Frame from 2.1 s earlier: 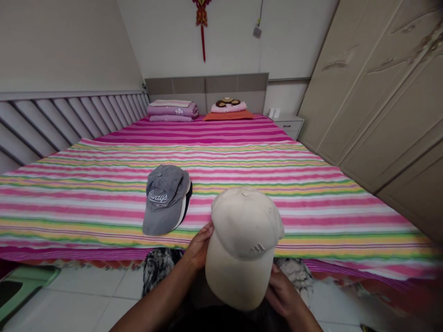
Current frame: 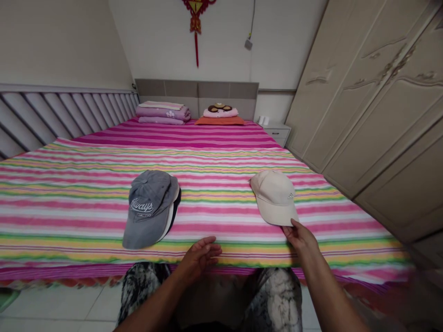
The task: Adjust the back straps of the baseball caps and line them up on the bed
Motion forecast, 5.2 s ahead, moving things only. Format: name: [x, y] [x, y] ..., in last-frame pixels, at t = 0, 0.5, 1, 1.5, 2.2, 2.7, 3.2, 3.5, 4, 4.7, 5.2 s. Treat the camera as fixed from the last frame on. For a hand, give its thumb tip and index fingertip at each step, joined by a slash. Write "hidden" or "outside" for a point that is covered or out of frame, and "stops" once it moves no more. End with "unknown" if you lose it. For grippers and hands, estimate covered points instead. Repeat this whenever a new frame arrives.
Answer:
gray "Always" baseball cap: [150, 207] [150, 207] [149, 207] [144, 206] [178, 221] [209, 258] [205, 269] [207, 267] [212, 291] [202, 317] [205, 320]
left hand: [212, 246]/[214, 240] [184, 247]/[186, 243] [140, 241]/[138, 241] [130, 239]/[125, 241] [175, 267]/[175, 249] [172, 254]/[189, 254] [162, 243]/[180, 231] [158, 237]/[176, 230] [175, 256]/[184, 248] [186, 252]/[192, 251] [195, 253]/[199, 252]
right hand: [288, 219]/[292, 216] [277, 238]/[281, 235] [249, 249]/[253, 241] [249, 251]/[250, 247] [235, 238]/[215, 243] [236, 240]/[226, 228] [245, 243]/[231, 249] [245, 244]/[240, 246] [250, 258]/[242, 252] [252, 269]/[251, 279] [250, 252]/[245, 243]

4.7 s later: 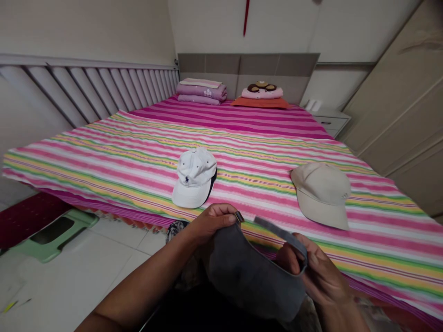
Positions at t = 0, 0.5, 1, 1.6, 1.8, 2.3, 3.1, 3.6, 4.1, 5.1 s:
gray "Always" baseball cap: [255, 274] [257, 278] [256, 280] [252, 279] [251, 278] [251, 277] [245, 276] [247, 275] stops
left hand: [236, 218]/[238, 220] [246, 222]/[247, 222] [253, 226]/[253, 223] [251, 226]/[249, 222] [249, 227]/[249, 223] [251, 230]/[250, 224] [249, 227]/[243, 229] [246, 228]/[239, 229] [252, 234]/[255, 227] [257, 237]/[255, 236]
right hand: [308, 251]/[301, 260] [307, 235]/[297, 226] [274, 225]/[273, 232] [256, 227]/[256, 238] [254, 230]/[252, 239] [259, 227]/[256, 227] [255, 240]/[255, 235] [253, 243]/[251, 235] [263, 227]/[266, 231] [270, 223]/[268, 228]

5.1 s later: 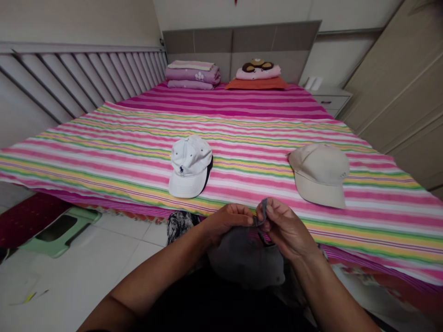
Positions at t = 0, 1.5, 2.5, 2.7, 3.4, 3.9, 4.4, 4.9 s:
gray "Always" baseball cap: [246, 258] [247, 253] [249, 255] [249, 252] [245, 249] [242, 249] [240, 255] [250, 253]
right hand: [265, 206]/[264, 212] [260, 218]/[265, 224] [259, 224]/[262, 225] [262, 219]/[262, 214] [259, 220]/[260, 215] [255, 221]/[252, 222] [244, 229]/[238, 228] [254, 230]/[250, 215]

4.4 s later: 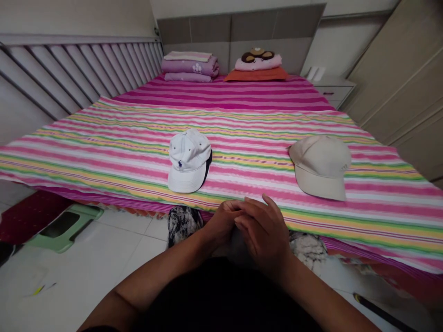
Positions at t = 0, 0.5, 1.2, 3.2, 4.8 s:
gray "Always" baseball cap: [239, 247] [250, 245] [247, 245] [243, 211] [265, 161]
left hand: [253, 215]/[254, 214] [250, 212]/[249, 212] [245, 223]/[234, 218] unknown
right hand: [243, 222]/[237, 221] [253, 222]/[249, 208] [254, 219]/[253, 214] [272, 192]/[264, 193] [286, 151]/[284, 152]

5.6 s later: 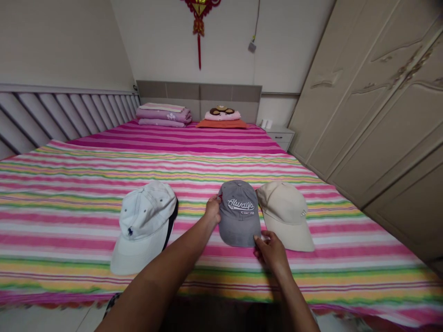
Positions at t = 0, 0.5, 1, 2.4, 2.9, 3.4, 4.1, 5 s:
gray "Always" baseball cap: [239, 212] [241, 214] [236, 220] stops
white baseball cap: [144, 222] [144, 222] [144, 222] [121, 226] [119, 224] [112, 214] [191, 288] [192, 322]
right hand: [254, 234]/[258, 231] [259, 239]/[264, 239] [250, 258]/[254, 266] [223, 273]/[229, 285] [223, 274]/[229, 285] [216, 275]/[224, 286] [213, 253]/[201, 249] [235, 305]/[224, 288]

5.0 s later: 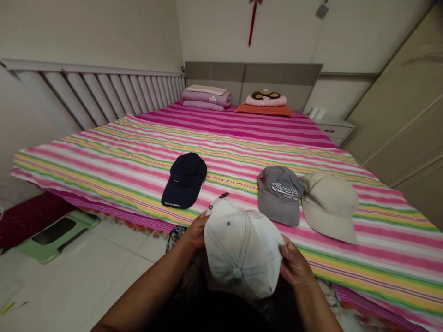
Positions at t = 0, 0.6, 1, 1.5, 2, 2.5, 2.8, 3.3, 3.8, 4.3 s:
white baseball cap: [243, 247] [248, 262] [249, 269] [251, 272] [250, 276] [250, 279] [249, 278] [250, 277] [248, 277] [247, 273]
left hand: [218, 214]/[218, 214] [213, 219]/[221, 219] [229, 228]/[235, 223] [242, 227]/[247, 220] [248, 222]/[247, 220] [247, 220]/[253, 222] [243, 218]/[244, 224] [242, 229]/[241, 227] [241, 238]/[241, 226] [237, 225]/[243, 214]
right hand: [280, 246]/[268, 236] [294, 270]/[279, 252] [295, 266]/[282, 259] [297, 247]/[290, 249] [303, 243]/[294, 244] [305, 242]/[300, 244] [302, 241]/[299, 242] [298, 242]/[294, 242] [296, 240]/[293, 241] [300, 241]/[293, 243]

